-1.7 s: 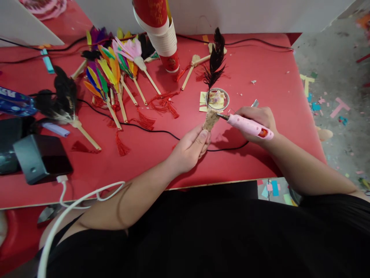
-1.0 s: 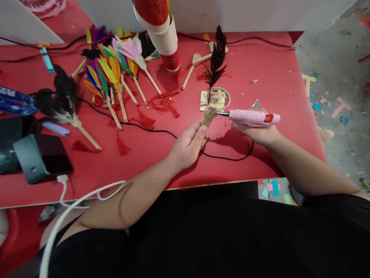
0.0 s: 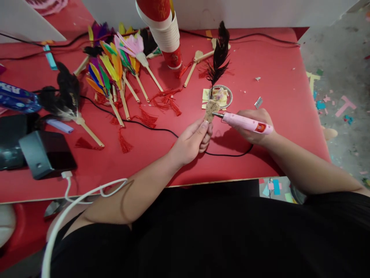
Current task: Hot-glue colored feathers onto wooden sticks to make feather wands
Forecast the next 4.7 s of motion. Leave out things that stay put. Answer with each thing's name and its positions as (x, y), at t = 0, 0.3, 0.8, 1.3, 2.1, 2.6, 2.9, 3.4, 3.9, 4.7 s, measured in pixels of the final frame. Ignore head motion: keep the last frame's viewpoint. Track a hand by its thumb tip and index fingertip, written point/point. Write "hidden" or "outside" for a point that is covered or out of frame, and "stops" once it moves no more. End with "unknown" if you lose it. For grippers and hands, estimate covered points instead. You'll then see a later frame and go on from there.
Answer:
pink hot glue gun: (245, 124) (245, 124) (245, 124) (245, 125) (258, 111) (257, 109) (253, 114) (246, 122) (241, 126) (241, 126)
wooden stick with paddle head: (209, 117) (208, 119) (209, 122) (208, 125) (207, 117) (209, 114) (206, 111) (213, 116) (215, 121) (215, 121)
left hand: (214, 117)/(207, 133) (216, 119)/(206, 136) (216, 122)/(207, 139) (221, 128)/(209, 143) (217, 117)/(217, 132) (215, 118)/(218, 132) (216, 117)/(212, 134) (218, 120)/(210, 139) (219, 126)/(212, 142) (221, 129)/(212, 145)
right hand: (227, 123)/(235, 129) (229, 124)/(231, 126) (230, 123)/(231, 125) (231, 123)/(232, 125) (235, 113)/(237, 117) (236, 112)/(241, 117) unknown

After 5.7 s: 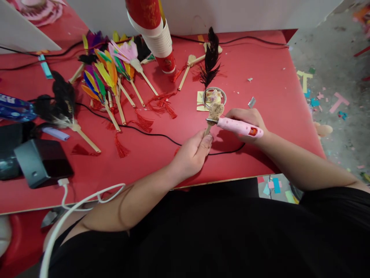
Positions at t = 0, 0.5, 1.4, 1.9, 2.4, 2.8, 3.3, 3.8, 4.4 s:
left hand: (213, 133)/(206, 149) (212, 135)/(205, 149) (212, 134)/(206, 149) (212, 134)/(210, 147) (211, 135)/(209, 148) (212, 135)/(212, 147) (211, 135)/(214, 145) stops

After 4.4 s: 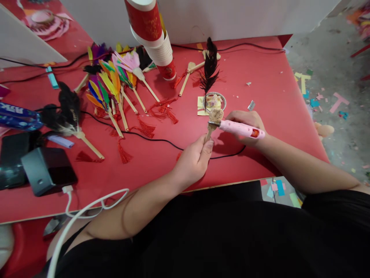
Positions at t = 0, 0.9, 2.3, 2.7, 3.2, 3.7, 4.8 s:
pink hot glue gun: (239, 129) (240, 129) (242, 129) (242, 129) (246, 126) (244, 124) (247, 122)
left hand: (213, 139)/(216, 147) (212, 141)/(208, 152) (212, 142)/(211, 151) (212, 142)/(210, 151) (216, 140)/(211, 154) (217, 136)/(210, 151) (217, 135)/(205, 154)

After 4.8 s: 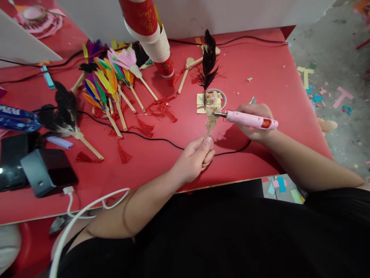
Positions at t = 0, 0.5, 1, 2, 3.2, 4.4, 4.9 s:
pink hot glue gun: (248, 120) (254, 123) (252, 120) (253, 118) (252, 127) (260, 122) (256, 124)
left hand: (217, 134)/(205, 154) (215, 133)/(204, 151) (216, 137)/(205, 156) (217, 139)/(205, 157) (212, 137)/(196, 159) (216, 138)/(199, 156) (212, 135)/(195, 154)
right hand: (230, 122)/(233, 124) (236, 124)/(236, 126) (235, 125)/(236, 126) (236, 121)/(237, 124) (237, 127)/(237, 129) (240, 124)/(242, 125) (239, 127)/(242, 127)

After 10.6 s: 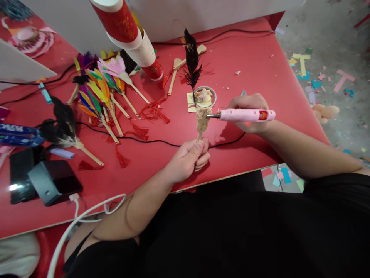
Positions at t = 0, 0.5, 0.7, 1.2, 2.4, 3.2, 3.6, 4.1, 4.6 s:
pink hot glue gun: (243, 115) (244, 114) (244, 114) (244, 113) (239, 110) (235, 116) (236, 117) (236, 118) (237, 114)
wooden stick with paddle head: (201, 127) (202, 127) (202, 127) (202, 127) (197, 120) (197, 123) stops
left hand: (205, 138)/(199, 157) (205, 139)/(199, 158) (206, 139)/(199, 158) (206, 140)/(199, 158) (202, 132)/(197, 150) (203, 134)/(196, 153) (204, 137)/(196, 155) (204, 137)/(197, 156) (204, 138)/(199, 156)
right hand: (222, 119)/(231, 118) (226, 117)/(232, 118) (226, 116)/(231, 118) (222, 117)/(227, 118) (218, 121)/(214, 121) (218, 121)/(221, 122) (219, 122)/(222, 122) (217, 121)/(221, 122) (216, 118)/(217, 120)

